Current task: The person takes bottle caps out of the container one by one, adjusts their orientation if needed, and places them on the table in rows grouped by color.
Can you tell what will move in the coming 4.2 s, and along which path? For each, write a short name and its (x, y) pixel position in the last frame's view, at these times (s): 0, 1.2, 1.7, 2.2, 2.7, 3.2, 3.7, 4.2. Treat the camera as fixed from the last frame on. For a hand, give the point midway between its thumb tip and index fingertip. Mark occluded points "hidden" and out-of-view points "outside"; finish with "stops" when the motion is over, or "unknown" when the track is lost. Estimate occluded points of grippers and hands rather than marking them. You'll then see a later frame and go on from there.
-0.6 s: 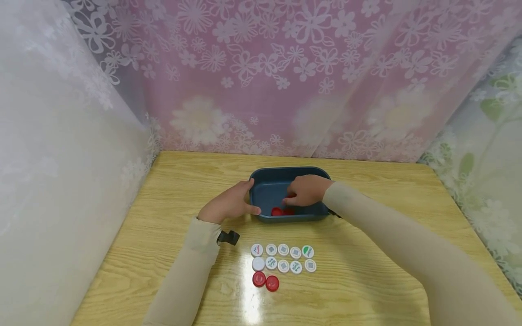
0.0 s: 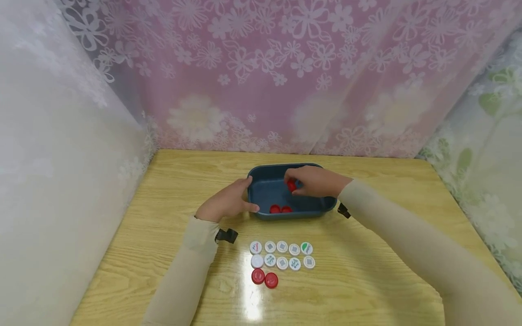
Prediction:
red bottle cap: (291, 185) (285, 282) stops
red bottle cap: (286, 209) (286, 209) (286, 209) (286, 209) (286, 209) (286, 205) (286, 201) (286, 197)
right hand: (294, 193) (293, 288) (292, 284) (291, 270) (295, 199) (290, 210) (290, 208) (291, 203)

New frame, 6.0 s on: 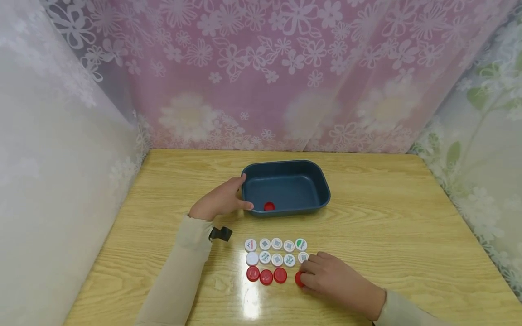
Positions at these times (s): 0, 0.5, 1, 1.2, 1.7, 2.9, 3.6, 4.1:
red bottle cap: (269, 206) (269, 206) (269, 206) (269, 206) (269, 206) (269, 206) (268, 205) (272, 189)
right hand: (307, 284) (303, 281) (310, 262) (326, 230) (325, 199) (275, 190) (270, 206) (278, 194)

